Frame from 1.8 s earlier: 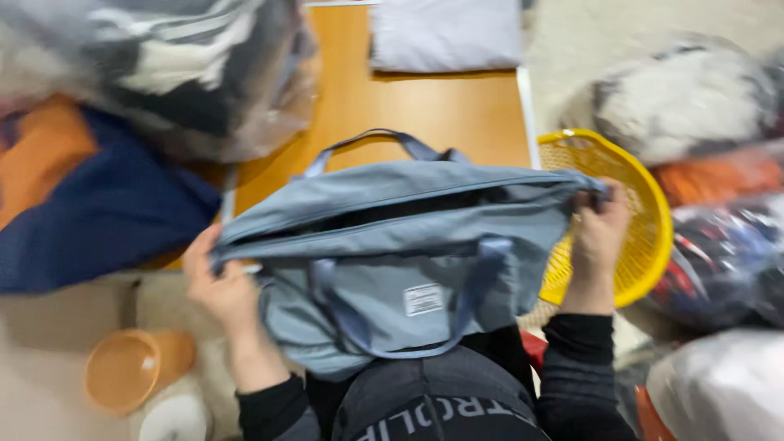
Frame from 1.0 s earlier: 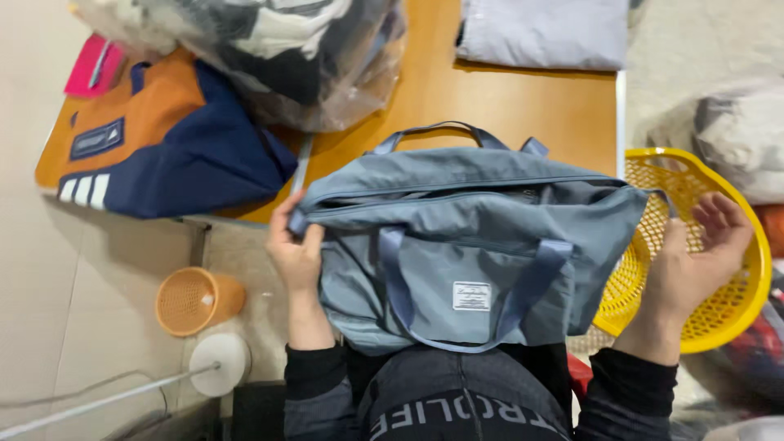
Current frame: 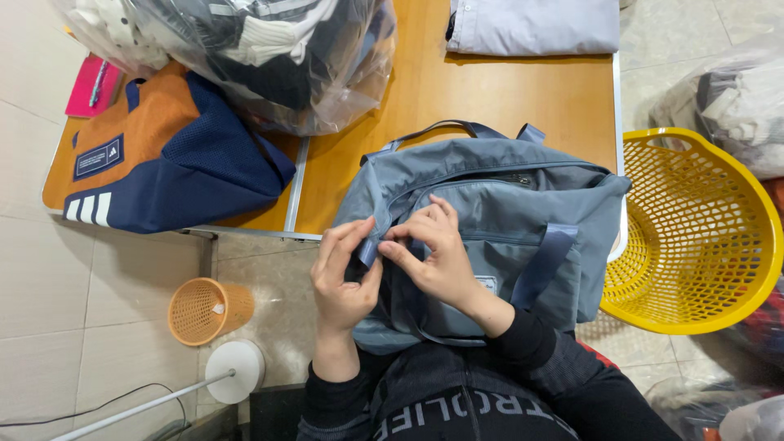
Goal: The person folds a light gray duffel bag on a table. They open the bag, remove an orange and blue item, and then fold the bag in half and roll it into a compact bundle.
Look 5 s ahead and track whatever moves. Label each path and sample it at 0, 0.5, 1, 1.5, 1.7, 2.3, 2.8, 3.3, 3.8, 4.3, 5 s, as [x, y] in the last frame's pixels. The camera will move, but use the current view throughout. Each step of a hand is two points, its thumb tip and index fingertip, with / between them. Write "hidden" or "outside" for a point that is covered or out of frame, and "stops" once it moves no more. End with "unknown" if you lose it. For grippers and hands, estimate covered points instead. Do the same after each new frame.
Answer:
blue-gray duffel bag: [480, 243] [479, 245] [476, 247] [456, 244] [458, 232] [467, 207] [463, 207] [472, 212] stops
left hand: [379, 251]/[369, 219] [375, 273]/[380, 246] [343, 255]/[336, 229] [310, 211]/[286, 189] [336, 217]/[295, 191] [456, 196]/[437, 156] [453, 194]/[434, 156] [451, 194]/[432, 156] [450, 194]/[431, 157] [448, 195]/[428, 161] [394, 244]/[419, 222]
right hand: [385, 248]/[390, 242] [390, 255]/[391, 260] [448, 207]/[452, 198] [510, 205]/[512, 174] [524, 222]/[533, 187] [500, 190]/[529, 145] [514, 186]/[526, 152] [515, 242]/[511, 229] [510, 239]/[507, 227] [508, 237]/[506, 226] [555, 253]/[537, 232]

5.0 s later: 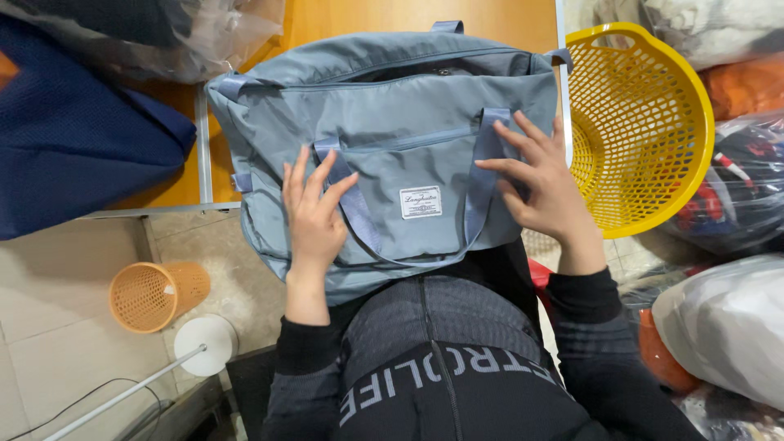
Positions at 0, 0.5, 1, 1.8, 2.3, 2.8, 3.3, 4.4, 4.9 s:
blue-gray duffel bag: [390, 162] [390, 162] [390, 162] [390, 162] [390, 162] [396, 197] [401, 196] [446, 160] [416, 127]
left hand: [330, 205]/[353, 177] [368, 222]/[375, 204] [360, 215]/[384, 180] [331, 237]/[356, 211] [367, 213]/[377, 201] [418, 161]/[419, 132] [301, 148]/[307, 114] [300, 77]/[301, 44] [390, 175]/[359, 112]
right hand: [503, 190]/[482, 170] [517, 191]/[489, 168] [531, 188]/[505, 158] [493, 236]/[483, 219] [474, 149]/[476, 118] [472, 164]/[472, 150] [566, 109]/[572, 89] [550, 57]/[571, 16] [517, 181]/[521, 125]

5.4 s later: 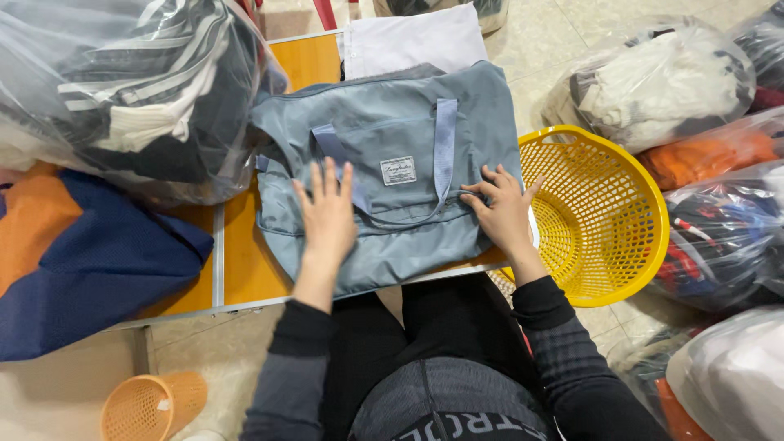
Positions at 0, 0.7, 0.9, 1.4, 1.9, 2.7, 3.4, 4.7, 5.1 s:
blue-gray duffel bag: [390, 178] [384, 176] [384, 176] [381, 186] [371, 192] [350, 197] [344, 203] [326, 230] [347, 215]
left hand: [359, 218]/[349, 165] [419, 236]/[413, 211] [404, 234]/[396, 205] [351, 228]/[343, 232] [304, 215]/[299, 216] [356, 225]/[358, 227] [384, 274]/[380, 269] [252, 251]/[247, 239] [431, 237]/[404, 208]
right hand: [464, 199]/[464, 192] [441, 209]/[453, 205] [455, 214]/[464, 199] [483, 231]/[485, 208] [474, 195]/[493, 160] [472, 197]/[479, 170] [391, 161]/[405, 108] [418, 203]/[428, 206] [456, 211]/[441, 183]

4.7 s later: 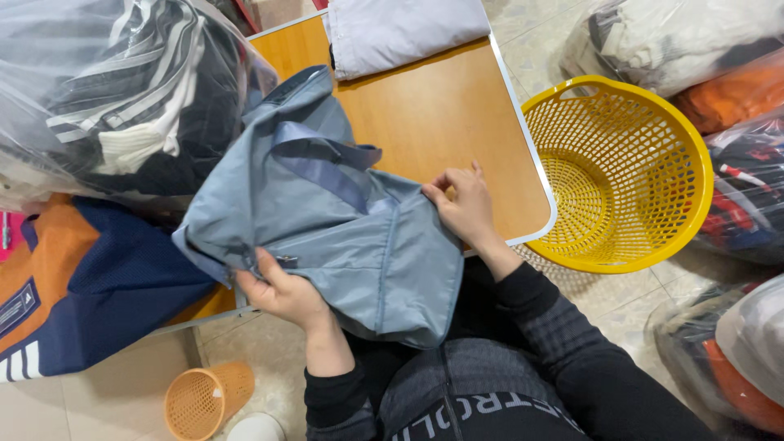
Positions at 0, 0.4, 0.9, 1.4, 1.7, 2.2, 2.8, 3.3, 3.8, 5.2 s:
blue-gray duffel bag: [331, 227] [350, 211] [406, 208] [417, 194] [417, 194] [393, 225] [392, 223] [385, 211] [410, 242] [413, 189]
left hand: [259, 255]/[253, 244] [438, 226]/[407, 199] [294, 228]/[240, 219] [271, 286]/[268, 246] [314, 291]/[308, 273] [230, 277]/[245, 274] [260, 240]/[250, 245] [247, 267]/[251, 282] [291, 321]/[284, 339] [290, 189]/[282, 180]
right hand: [424, 190]/[435, 192] [461, 198]/[444, 169] [505, 164]/[509, 144] [573, 228]/[536, 181] [540, 254]/[543, 182] [565, 153]/[565, 160] [488, 195]/[519, 200] [513, 167]/[527, 169] [551, 264]/[571, 273] [477, 192]/[466, 158]

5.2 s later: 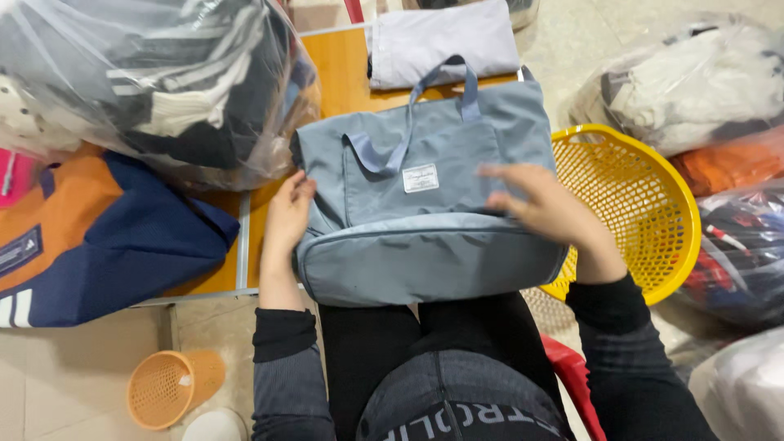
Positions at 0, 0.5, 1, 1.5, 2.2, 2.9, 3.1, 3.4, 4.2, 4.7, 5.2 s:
blue-gray duffel bag: [429, 198] [422, 198] [426, 188] [418, 173] [418, 166] [414, 166] [416, 167] [409, 173] stops
left hand: [310, 182]/[303, 173] [340, 275]/[330, 253] [345, 181]/[326, 162] [407, 204]/[393, 170] [338, 198]/[328, 182] [292, 213]/[285, 201] [292, 210]/[288, 204] [304, 207]/[295, 194] [303, 218]/[287, 204] [315, 220]/[296, 211] [336, 210]/[333, 194]
right hand: [494, 206]/[487, 173] [478, 251]/[485, 237] [445, 172]/[459, 161] [437, 153]/[454, 136] [409, 207]/[415, 169] [367, 249]/[374, 216] [348, 252]/[352, 233] [361, 212]/[367, 215] [358, 197]/[368, 173] [373, 137]/[379, 133] [365, 211]/[367, 174]

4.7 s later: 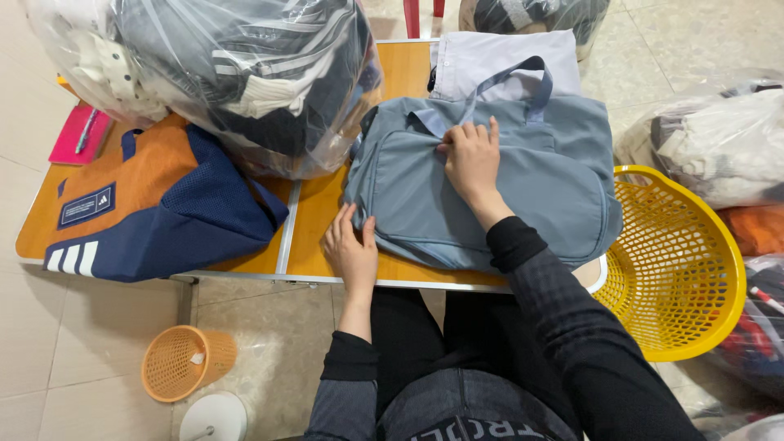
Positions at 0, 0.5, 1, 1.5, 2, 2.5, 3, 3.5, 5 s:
blue-gray duffel bag: [484, 184] [492, 184] [492, 184] [499, 186] [500, 235] [502, 257] [510, 253] [516, 266] [507, 247]
left hand: [373, 219]/[354, 208] [401, 212]/[401, 196] [424, 206]/[416, 181] [405, 182]/[372, 157] [405, 260]/[362, 238] [379, 225]/[346, 201] [441, 206]/[432, 193] [482, 263]/[475, 237] [425, 177]/[428, 150]
right hand: [438, 148]/[446, 144] [420, 218]/[427, 182] [497, 199]/[513, 168] [494, 192]/[520, 158] [502, 243]/[517, 207] [499, 221]/[517, 200] [502, 222]/[521, 196] [499, 227]/[527, 201] [501, 223]/[520, 201]

